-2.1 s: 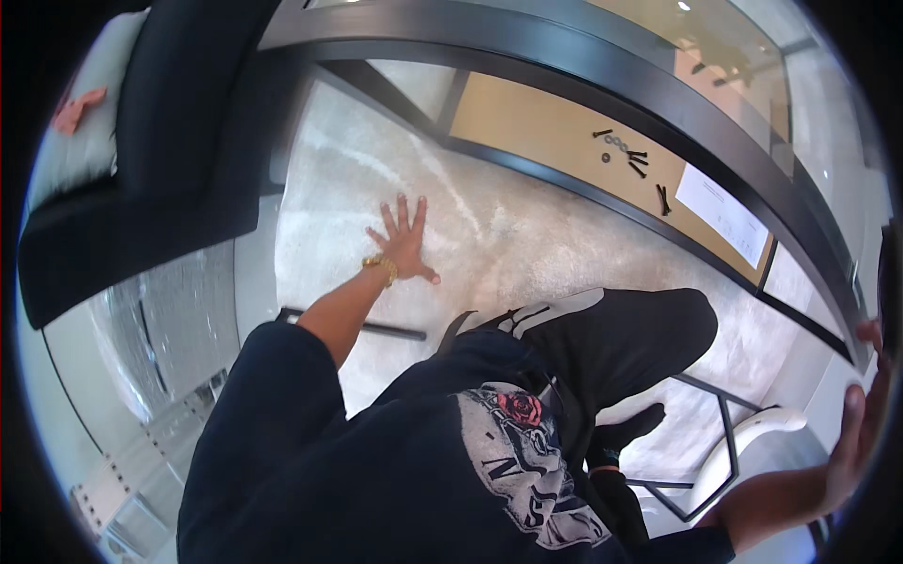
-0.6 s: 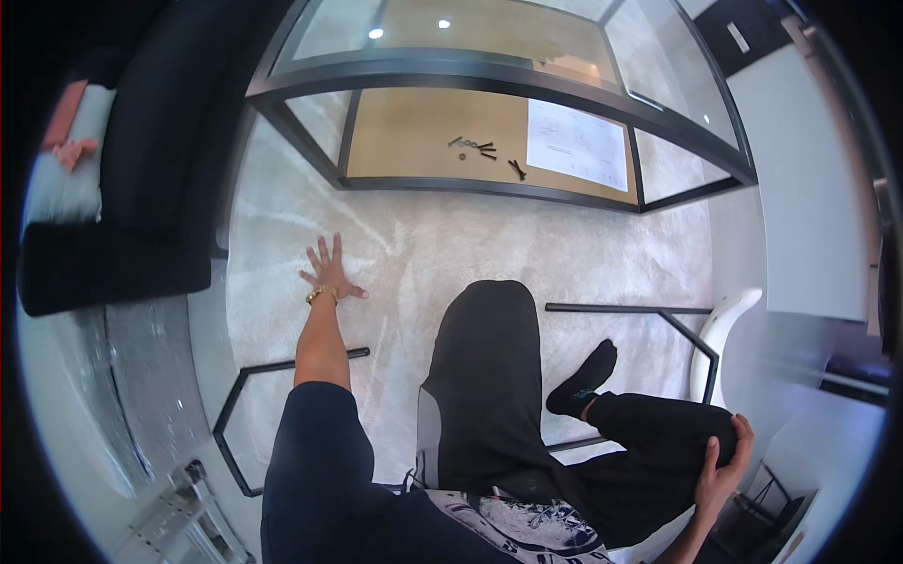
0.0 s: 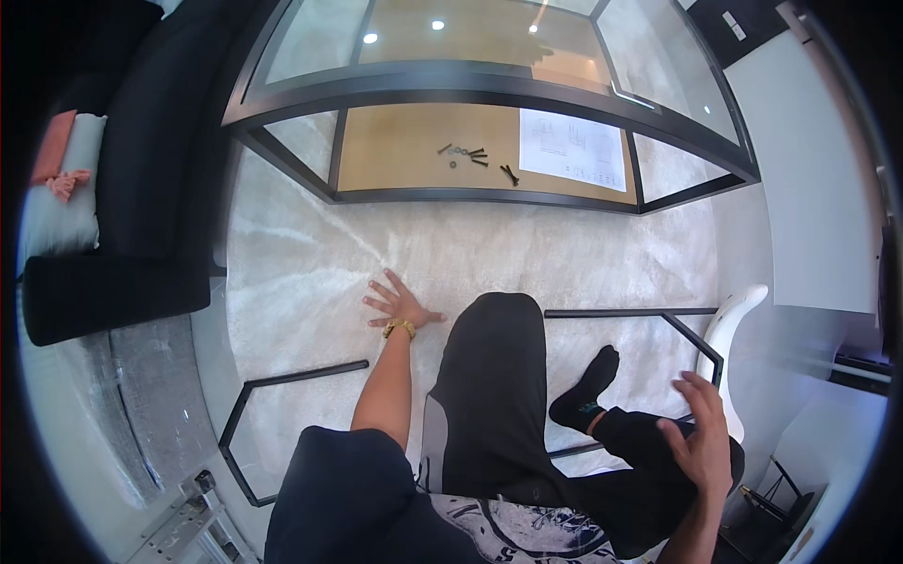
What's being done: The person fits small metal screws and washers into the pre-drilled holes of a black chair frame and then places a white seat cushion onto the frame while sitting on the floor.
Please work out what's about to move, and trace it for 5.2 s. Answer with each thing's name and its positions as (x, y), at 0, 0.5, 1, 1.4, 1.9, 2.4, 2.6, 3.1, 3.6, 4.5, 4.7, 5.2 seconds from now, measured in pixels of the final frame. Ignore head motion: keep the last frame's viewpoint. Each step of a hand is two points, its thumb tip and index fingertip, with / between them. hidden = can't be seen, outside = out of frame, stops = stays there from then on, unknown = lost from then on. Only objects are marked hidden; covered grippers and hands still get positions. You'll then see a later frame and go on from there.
left hand: (444, 319)/(383, 274) (416, 320)/(368, 269) (601, 371)/(570, 332) (744, 297)/(703, 260) (769, 211)/(742, 220) (751, 95)/(728, 104) (722, 40)/(703, 47) outside outside outside outside outside
right hand: (671, 423)/(686, 387) (633, 428)/(629, 382) (687, 410)/(688, 382) (785, 488)/(784, 475) (875, 274)/(870, 262) (849, 166)/(843, 163) (832, 139)/(827, 140) outside unknown

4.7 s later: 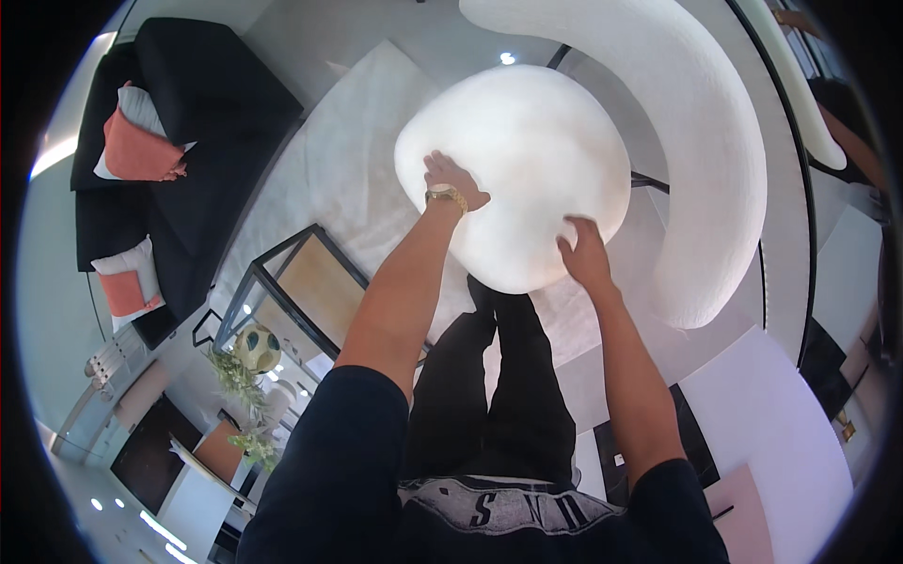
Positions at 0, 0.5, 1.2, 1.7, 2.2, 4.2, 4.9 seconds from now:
white padded chair with black legs: (514, 175) (514, 175) (498, 171) (498, 156) (505, 148) (510, 134) (523, 141)
left hand: (481, 198)/(442, 157) (472, 210)/(437, 164) (536, 167)/(514, 118) (547, 149)/(528, 109) (543, 159)/(525, 118) (545, 91)/(525, 73) (531, 99)/(509, 89)
right hand: (558, 238)/(568, 213) (548, 196)/(572, 167) (729, 129)/(761, 121) (726, 137)/(760, 135) (726, 145)/(763, 141) (723, 134)/(758, 135) (715, 134)/(755, 128)

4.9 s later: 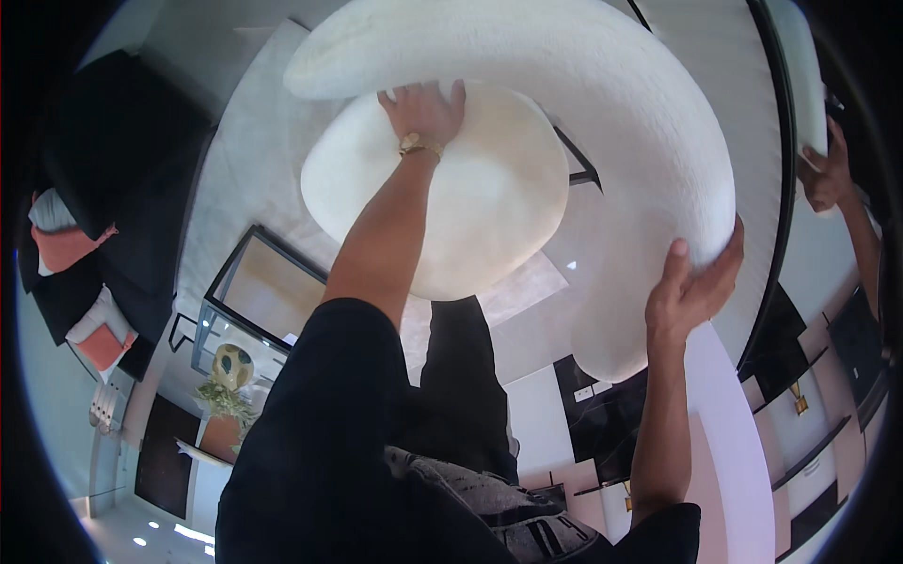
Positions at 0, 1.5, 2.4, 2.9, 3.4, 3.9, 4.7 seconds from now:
white padded chair with black legs: (436, 189) (423, 201) (419, 196) (393, 277) (430, 421) (492, 483) (512, 517)
left hand: (456, 95)/(429, 80) (474, 265)/(463, 234) (344, 212)/(374, 191) (341, 292)/(363, 263) (415, 399)/(435, 373) (503, 457)/(513, 433) (562, 496)/(557, 479)
right hand: (674, 236)/(735, 218) (680, 212)/(741, 206) (682, 151)/(711, 119) (673, 256)/(710, 201) (428, 543)/(425, 528) (426, 554)/(410, 546) (446, 551)/(428, 543)

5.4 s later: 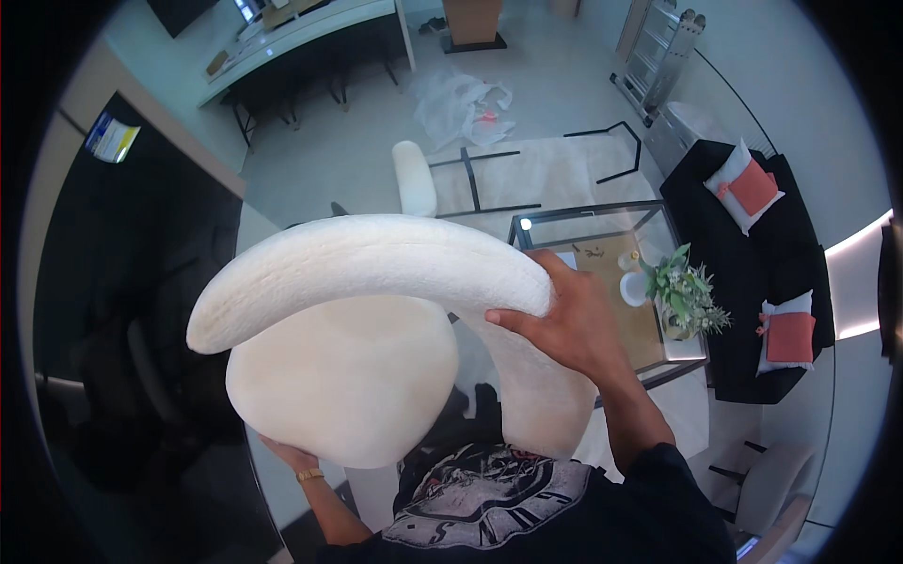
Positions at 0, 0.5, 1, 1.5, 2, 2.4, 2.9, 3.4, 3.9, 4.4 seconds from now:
white padded chair with black legs: (343, 376) (321, 179) (325, 109) (396, 54) (449, 15) (500, 39) (535, 74) (537, 78) (538, 66) (493, 46)
left hand: (263, 429)/(270, 407) (247, 269)/(263, 253) (251, 193)/(267, 191) (321, 129)/(321, 140) (429, 71)/(412, 97) (529, 109)/(507, 117) (573, 81)/(569, 95) (567, 60)/(574, 81) (565, 37)/(570, 54) (536, 9)/outside
right hand: (491, 314)/(517, 265) (396, 90)/(414, 70) (388, 22)/(404, 8) outside outside outside outside outside outside/(492, 3) (511, 42)/(507, 56)

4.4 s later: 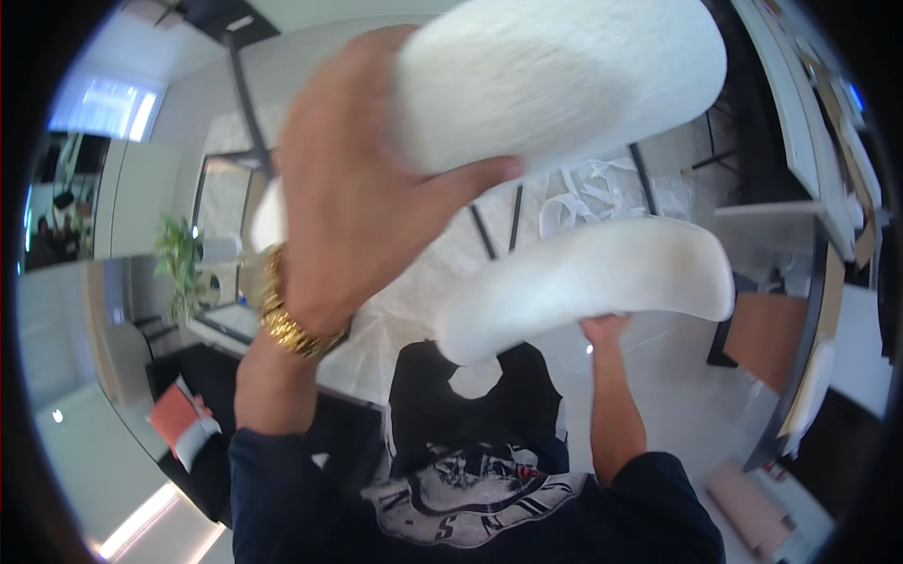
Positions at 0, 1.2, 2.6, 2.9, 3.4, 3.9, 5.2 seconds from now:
white padded chair with black legs: (508, 113) (454, 230) (454, 240) (462, 253) (459, 266) (463, 270) (447, 262)
left hand: (487, 161)/(435, 47) (465, 288)/(467, 282) (361, 281)/(318, 252) (336, 269)/(357, 236) (342, 297)/(371, 289) (341, 315)/(363, 305) (367, 220)/(386, 217)
right hand: (638, 290)/(610, 265) (529, 231)/(515, 221) (526, 265)/(541, 244) (533, 282)/(547, 261) (546, 284)/(556, 269) (537, 247)/(545, 249) (606, 268)/(605, 245)

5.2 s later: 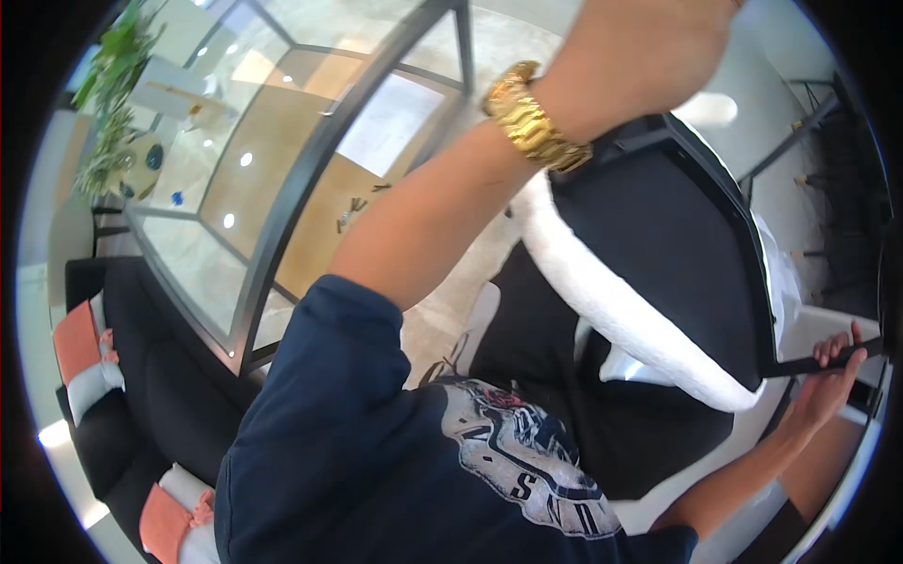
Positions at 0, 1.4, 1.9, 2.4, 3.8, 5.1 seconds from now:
white padded chair with black legs: (656, 254) (641, 207) (598, 268) (616, 275) stops
silver Allen key: hidden hidden hidden (618, 321) (734, 217) (733, 210)
right hand: (859, 359)/(852, 323) (863, 279)/(847, 265) (795, 445)/(787, 400) (811, 365)/(810, 313) (735, 220)/(735, 217) (730, 215)/(735, 222)

